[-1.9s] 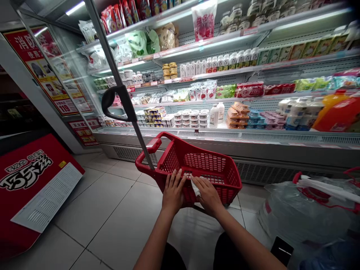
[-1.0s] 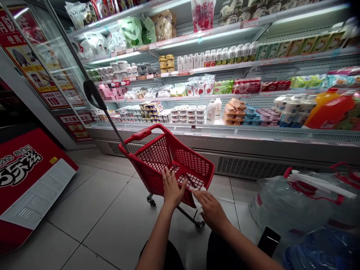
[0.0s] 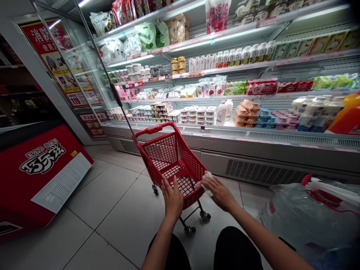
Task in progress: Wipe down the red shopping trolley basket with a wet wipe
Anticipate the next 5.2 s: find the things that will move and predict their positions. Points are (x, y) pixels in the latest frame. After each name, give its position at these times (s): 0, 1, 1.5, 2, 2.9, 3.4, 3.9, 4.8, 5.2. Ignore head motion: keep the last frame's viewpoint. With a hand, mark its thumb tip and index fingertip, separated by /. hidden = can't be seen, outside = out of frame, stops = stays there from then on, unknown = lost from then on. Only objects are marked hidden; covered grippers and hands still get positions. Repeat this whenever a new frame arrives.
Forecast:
small red shopping trolley: (172, 167) (175, 168) (184, 168) (190, 164) stops
white wet wipe: (206, 181) (182, 175) (192, 175) (187, 190) (202, 173) (209, 164) (206, 166) (213, 156) (200, 173)
left hand: (178, 192)/(176, 176) (174, 193)/(163, 180) (177, 208)/(169, 183) (182, 202)/(176, 181) (185, 205)/(178, 185) (182, 206)/(176, 186) (182, 204)/(176, 184) (185, 205)/(178, 185) (189, 202)/(180, 183)
right hand: (214, 197)/(199, 184) (195, 184)/(183, 178) (203, 182)/(191, 174) (198, 205)/(182, 194) (213, 177)/(200, 171) (223, 170)/(211, 164) (218, 174)/(206, 166) (222, 165)/(210, 158) (210, 186)/(198, 178)

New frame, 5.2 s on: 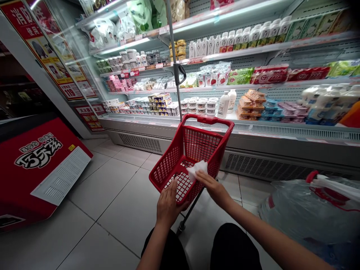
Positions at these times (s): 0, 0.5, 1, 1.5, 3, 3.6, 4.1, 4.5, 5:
white wet wipe: (197, 170) (210, 151) (192, 180) (200, 173) (224, 182) (225, 182) (211, 189) (222, 181) (214, 191)
left hand: (186, 200)/(177, 180) (184, 197)/(175, 178) (189, 195)/(182, 177) (179, 186)/(178, 170) (192, 203)/(199, 187) (194, 203)/(199, 187) (191, 203)/(197, 187) (192, 203)/(197, 187) (200, 206)/(198, 181)
right hand: (208, 183)/(195, 175) (216, 163)/(204, 155) (203, 194)/(190, 189) (211, 190)/(198, 180) (234, 201)/(221, 185) (236, 204)/(223, 187) (224, 205)/(209, 194) (233, 200)/(222, 185) (225, 208)/(211, 197)

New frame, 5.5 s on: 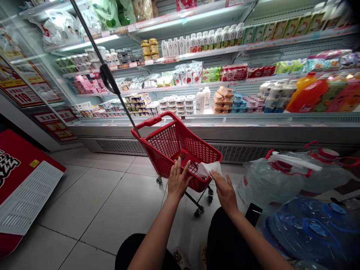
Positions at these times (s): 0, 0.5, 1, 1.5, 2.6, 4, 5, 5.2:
small red shopping trolley: (177, 154) (179, 157) (183, 159) (182, 159) (184, 163) (184, 160) (181, 161) (180, 161)
white wet wipe: (210, 169) (210, 170) (192, 162) (218, 163) (207, 161) (169, 164) (204, 162) (180, 163)
left hand: (191, 176)/(189, 161) (190, 178)/(187, 163) (180, 176)/(178, 161) (176, 176)/(176, 160) (176, 182)/(181, 166) (168, 183)/(169, 167) (166, 181)/(170, 165) (170, 183)/(171, 165)
right hand: (219, 184)/(210, 171) (221, 186)/(212, 175) (199, 177)/(190, 166) (221, 177)/(213, 164) (214, 175)/(206, 164) (171, 179)/(162, 167) (206, 173)/(196, 161) (187, 178)/(176, 166)

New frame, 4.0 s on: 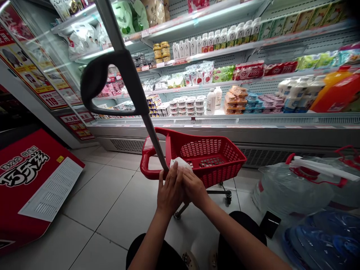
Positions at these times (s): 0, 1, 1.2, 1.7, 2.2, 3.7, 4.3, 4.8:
small red shopping trolley: (197, 161) (193, 163) (192, 162) (191, 162) (193, 161) (176, 159) (175, 162) (170, 170)
white wet wipe: (182, 165) (217, 164) (192, 165) (227, 165) (204, 164) (203, 184) (214, 167) (186, 200)
left hand: (181, 184)/(182, 168) (178, 182)/(182, 166) (181, 183)/(183, 166) (174, 182)/(178, 165) (172, 179)/(180, 161) (193, 188)/(181, 172) (186, 191)/(177, 174) (164, 190)/(156, 176)
right hand: (183, 180)/(175, 168) (218, 176)/(208, 163) (199, 180)/(188, 167) (230, 175)/(220, 164) (210, 176)/(199, 166) (211, 198)/(198, 187) (225, 177)/(213, 172) (199, 213)/(186, 211)

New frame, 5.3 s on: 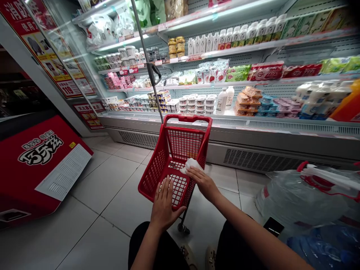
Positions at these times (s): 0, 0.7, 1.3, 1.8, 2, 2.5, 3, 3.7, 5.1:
small red shopping trolley: (176, 164) (183, 161) (190, 158) (192, 159) (193, 158) (189, 159) (187, 158) (190, 159) (195, 160)
white wet wipe: (192, 166) (199, 161) (184, 187) (199, 192) (185, 190) (200, 175) (199, 175) (184, 178) (219, 155)
left hand: (183, 203)/(173, 180) (171, 196)/(167, 178) (177, 191)/(172, 175) (186, 194)/(175, 176) (179, 191)/(174, 175) (178, 194)/(171, 173) (195, 199)/(188, 180) (181, 191)/(176, 174) (186, 187)/(191, 173)
right hand: (195, 179)/(184, 173) (207, 173)/(195, 167) (183, 201)/(172, 193) (202, 207)/(191, 196) (187, 203)/(176, 195) (209, 189)/(198, 184) (203, 184)/(193, 181) (188, 189)/(179, 182) (229, 165)/(219, 157)

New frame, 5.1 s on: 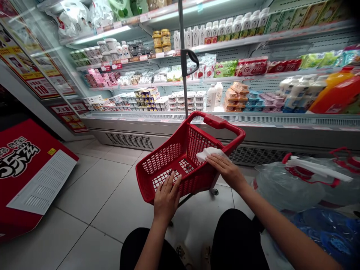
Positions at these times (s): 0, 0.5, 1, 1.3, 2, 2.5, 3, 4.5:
small red shopping trolley: (186, 161) (182, 163) (180, 162) (179, 163) (180, 163) (176, 160) (176, 156) (178, 156)
white wet wipe: (209, 154) (207, 154) (199, 158) (201, 155) (217, 139) (193, 155) (186, 161) (194, 155)
left hand: (177, 190)/(181, 176) (173, 191)/(178, 176) (178, 190)/(181, 175) (189, 185)/(190, 169) (192, 185)/(193, 168) (189, 182)/(188, 162) (168, 192)/(169, 178) (171, 192)/(174, 178)
right hand: (219, 165)/(208, 157) (215, 166)/(203, 159) (205, 171)/(195, 163) (211, 166)/(199, 158) (227, 152)/(216, 142) (198, 167)/(189, 159) (191, 171)/(179, 165) (201, 160)/(192, 155)

